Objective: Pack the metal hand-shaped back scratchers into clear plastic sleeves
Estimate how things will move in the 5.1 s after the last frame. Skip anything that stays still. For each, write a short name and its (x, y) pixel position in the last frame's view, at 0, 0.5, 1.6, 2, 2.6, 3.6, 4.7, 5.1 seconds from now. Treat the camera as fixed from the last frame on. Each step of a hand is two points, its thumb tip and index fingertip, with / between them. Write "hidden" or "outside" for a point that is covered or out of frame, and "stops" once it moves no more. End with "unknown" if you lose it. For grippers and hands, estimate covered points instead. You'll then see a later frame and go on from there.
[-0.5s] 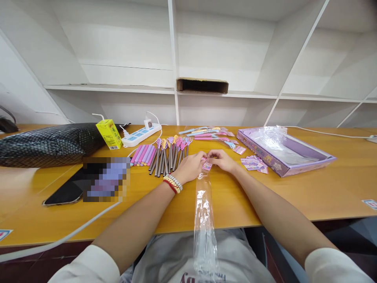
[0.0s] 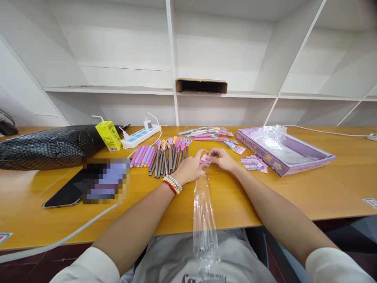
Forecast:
empty clear plastic sleeve: (204, 212) (208, 211) (202, 217) (202, 215) (199, 215) (214, 211) (272, 160) (286, 147)
small pink label card: (206, 160) (206, 161) (235, 151) hidden hidden hidden hidden hidden
left hand: (204, 164)/(205, 151) (204, 165)/(206, 151) (204, 169)/(209, 160) (204, 169)/(208, 160) (206, 169)/(209, 156) (204, 160)/(203, 150) (212, 168)/(214, 161) (210, 168)/(213, 163)
right hand: (207, 157)/(208, 158) (207, 159)/(206, 160) (235, 147)/(235, 149) unknown

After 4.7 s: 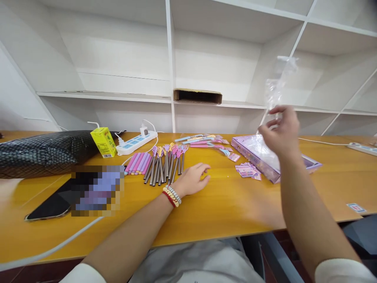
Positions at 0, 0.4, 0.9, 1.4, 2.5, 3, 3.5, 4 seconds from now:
empty clear plastic sleeve: (265, 168) (277, 156) (278, 154) hidden hidden hidden hidden hidden
pink back scratcher in clear sleeve: hidden hidden hidden (201, 146) (213, 157) (209, 158) (211, 153) (218, 148)
left hand: (208, 176)/(210, 169) (206, 176)/(209, 171) (208, 181)/(208, 178) (208, 184)/(207, 180) (205, 169)/(203, 162) (199, 172)/(200, 163) (197, 169)/(199, 160) (191, 165)/(194, 160)

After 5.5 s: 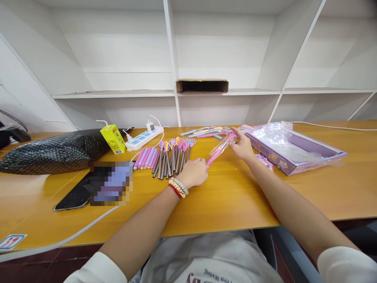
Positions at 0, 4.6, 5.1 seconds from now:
pink back scratcher in clear sleeve: (223, 146) (209, 157) (209, 157)
black smartphone: (78, 193) (87, 182) (90, 179)
left hand: (207, 167)/(204, 168) (68, 231)/(35, 221) (71, 225)/(50, 212)
right hand: (230, 142)/(230, 128) (244, 188)/(239, 180) (245, 186)/(240, 181)

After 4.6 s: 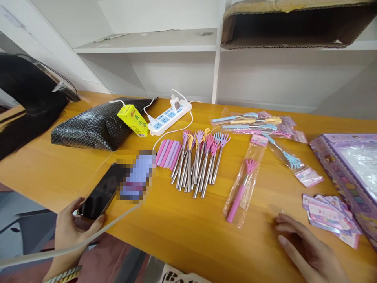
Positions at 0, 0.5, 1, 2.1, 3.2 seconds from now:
left hand: (103, 214)/(82, 198) (104, 211)/(89, 195) (105, 210)/(89, 194) (104, 198)/(103, 181) unknown

